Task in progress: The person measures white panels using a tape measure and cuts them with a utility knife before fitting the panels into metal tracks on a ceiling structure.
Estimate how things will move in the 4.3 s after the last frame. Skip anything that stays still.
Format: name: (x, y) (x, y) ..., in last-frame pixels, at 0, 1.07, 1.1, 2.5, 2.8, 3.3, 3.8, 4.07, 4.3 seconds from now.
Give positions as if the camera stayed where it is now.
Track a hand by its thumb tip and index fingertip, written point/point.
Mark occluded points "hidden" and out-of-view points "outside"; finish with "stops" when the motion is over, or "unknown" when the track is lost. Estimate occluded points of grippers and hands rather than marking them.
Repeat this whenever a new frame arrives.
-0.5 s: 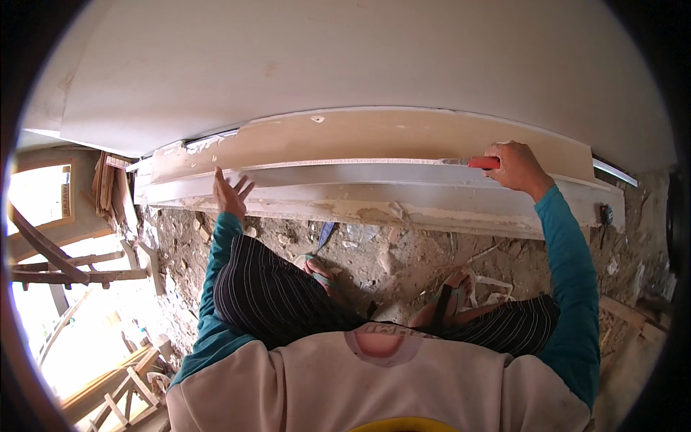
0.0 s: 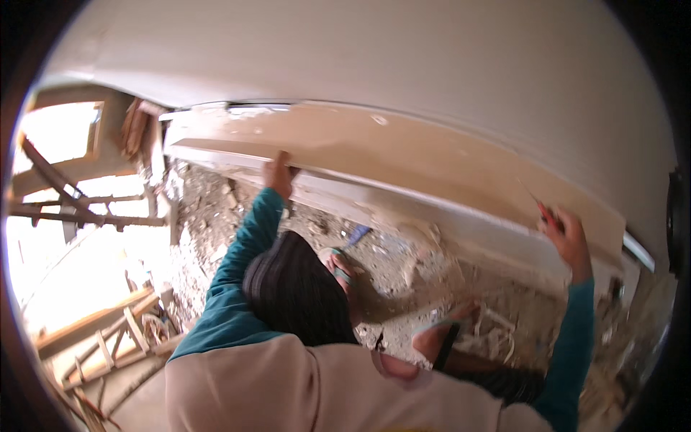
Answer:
red utility knife: (545, 213) (233, 122) (227, 119) (195, 135) (199, 134) (219, 133) (245, 136) (253, 138) (272, 139)
long narrow drywall strip: (373, 180) (293, 173) (294, 168) (304, 152) (299, 151) (301, 154) (312, 160) (318, 163) (319, 165)
left hand: (291, 148)/(296, 149) (313, 166)/(321, 172) (316, 164)/(324, 170) (317, 155)/(320, 163) (310, 154)/(311, 161) (309, 154)/(313, 159) (317, 160)/(320, 167) (325, 163)/(324, 169) (325, 162)/(324, 167)
right hand: (549, 228)/(552, 221) (232, 125)/(236, 121) (227, 123)/(230, 118) (196, 138)/(197, 135) (204, 136)/(202, 136) (221, 134)/(222, 132) (248, 139)/(246, 134) (258, 142)/(255, 135) (279, 141)/(273, 134)

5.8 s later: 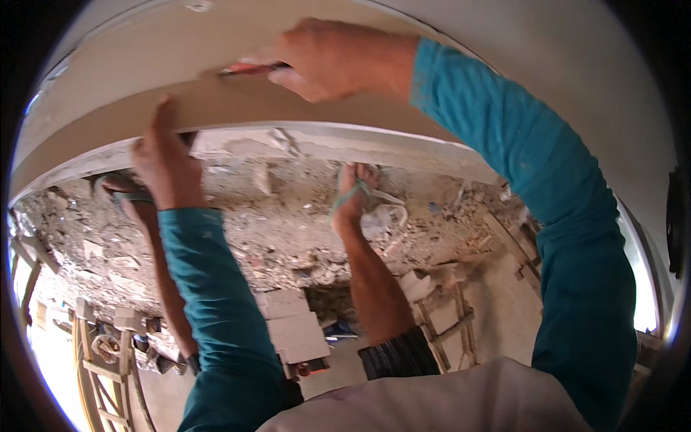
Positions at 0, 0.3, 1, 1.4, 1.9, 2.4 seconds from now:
red utility knife: (250, 69) (376, 79) (505, 128) (528, 143) (557, 153) (520, 143)
long narrow drywall strip: (216, 106) (218, 101) (253, 108) (284, 111) (295, 104) (315, 113)
left hand: (165, 98)/(164, 100) (156, 127)/(156, 98) (116, 139)/(110, 119) (113, 142)/(106, 121) (112, 138)/(108, 120) (141, 132)/(148, 117)
right hand: (283, 73)/(253, 64) (396, 93)/(368, 74) (517, 138)/(506, 121) (536, 151)/(528, 136) (559, 166)/(560, 162) (515, 152)/(513, 146)

